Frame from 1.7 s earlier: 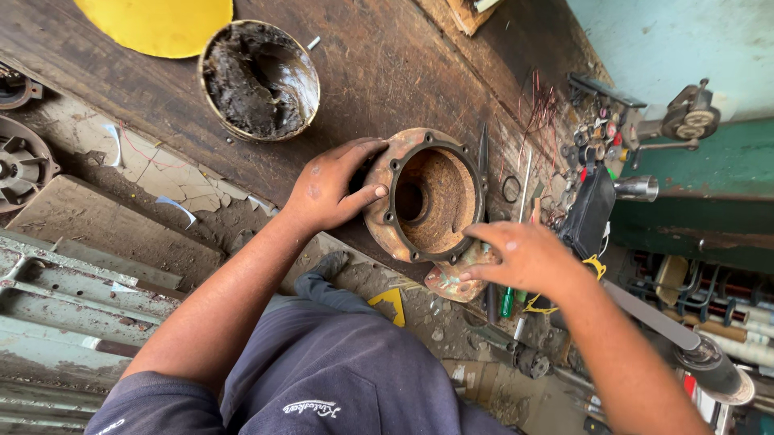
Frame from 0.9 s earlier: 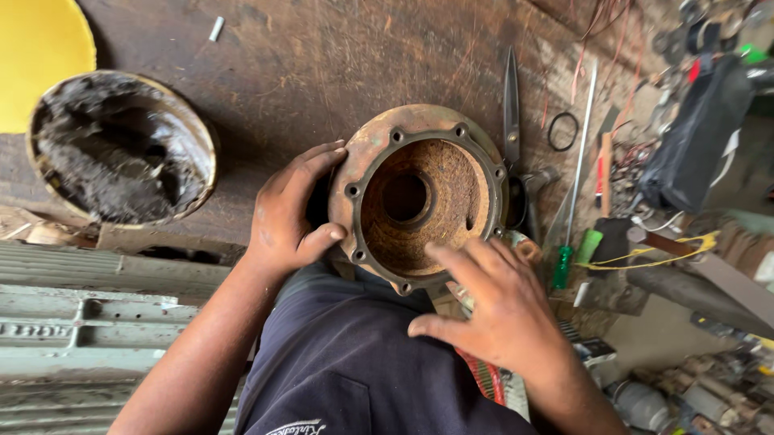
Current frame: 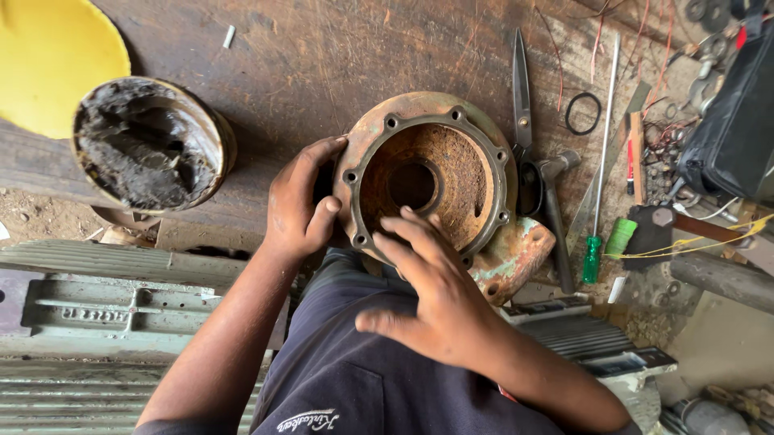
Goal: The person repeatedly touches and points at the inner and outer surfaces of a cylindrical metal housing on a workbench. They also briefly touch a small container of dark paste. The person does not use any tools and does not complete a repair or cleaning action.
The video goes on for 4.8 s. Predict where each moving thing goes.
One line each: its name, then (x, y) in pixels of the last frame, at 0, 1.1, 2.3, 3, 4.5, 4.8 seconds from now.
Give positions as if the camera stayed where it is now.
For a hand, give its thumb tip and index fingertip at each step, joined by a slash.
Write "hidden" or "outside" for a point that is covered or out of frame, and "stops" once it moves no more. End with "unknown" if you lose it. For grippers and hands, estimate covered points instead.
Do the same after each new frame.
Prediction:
left hand: (341, 197)/(334, 139) (336, 142)/(347, 112) (314, 140)/(304, 140) (314, 180)/(300, 171) (424, 270)/(409, 249) (454, 269)/(431, 239)
right hand: (361, 325)/(382, 237) (402, 293)/(379, 201) (387, 281)/(373, 196) (449, 262)/(451, 179) (484, 251)/(448, 171) (506, 238)/(475, 143)

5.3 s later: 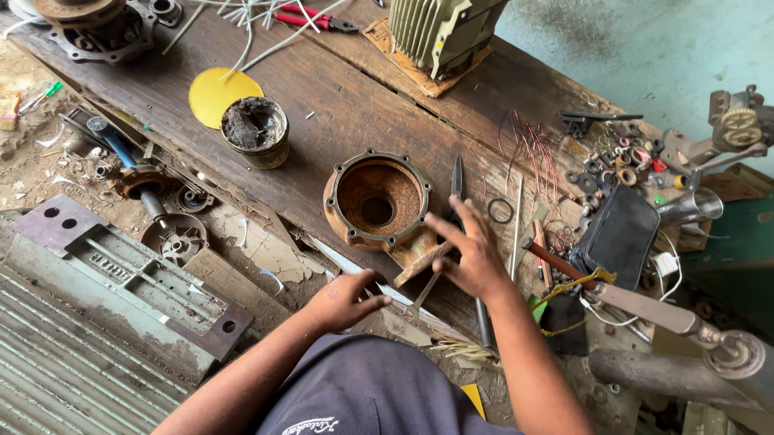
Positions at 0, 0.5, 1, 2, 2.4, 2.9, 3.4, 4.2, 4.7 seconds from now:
rusty metal pump housing: (377, 204) (377, 204) (379, 202) (363, 195) (346, 204) (343, 203) stops
left hand: (392, 301)/(381, 284) (355, 272)/(313, 226) (380, 265)/(325, 195) (323, 268)/(321, 247) (285, 256)/(291, 240) (280, 251)/(297, 229) (281, 251)/(295, 226) (271, 197)/(265, 203) (272, 194)/(258, 205)
right hand: (435, 267)/(426, 221) (438, 268)/(427, 222) (434, 258)/(459, 208) (453, 161)/(436, 150) (444, 217)/(437, 188) (398, 240)/(408, 191) (401, 250)/(401, 203) (388, 293)/(393, 237) (380, 284)/(393, 235)

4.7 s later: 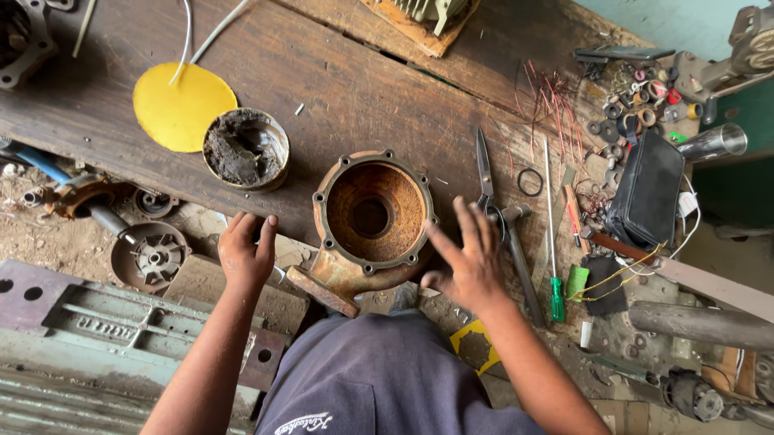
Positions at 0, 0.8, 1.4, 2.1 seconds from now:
left hand: (275, 211)/(261, 226) (270, 225)/(271, 228) (325, 321)/(325, 325) (357, 288)/(278, 256)
right hand: (425, 291)/(424, 231) (401, 301)/(401, 242) (397, 294)/(393, 234) (383, 283)/(404, 206)

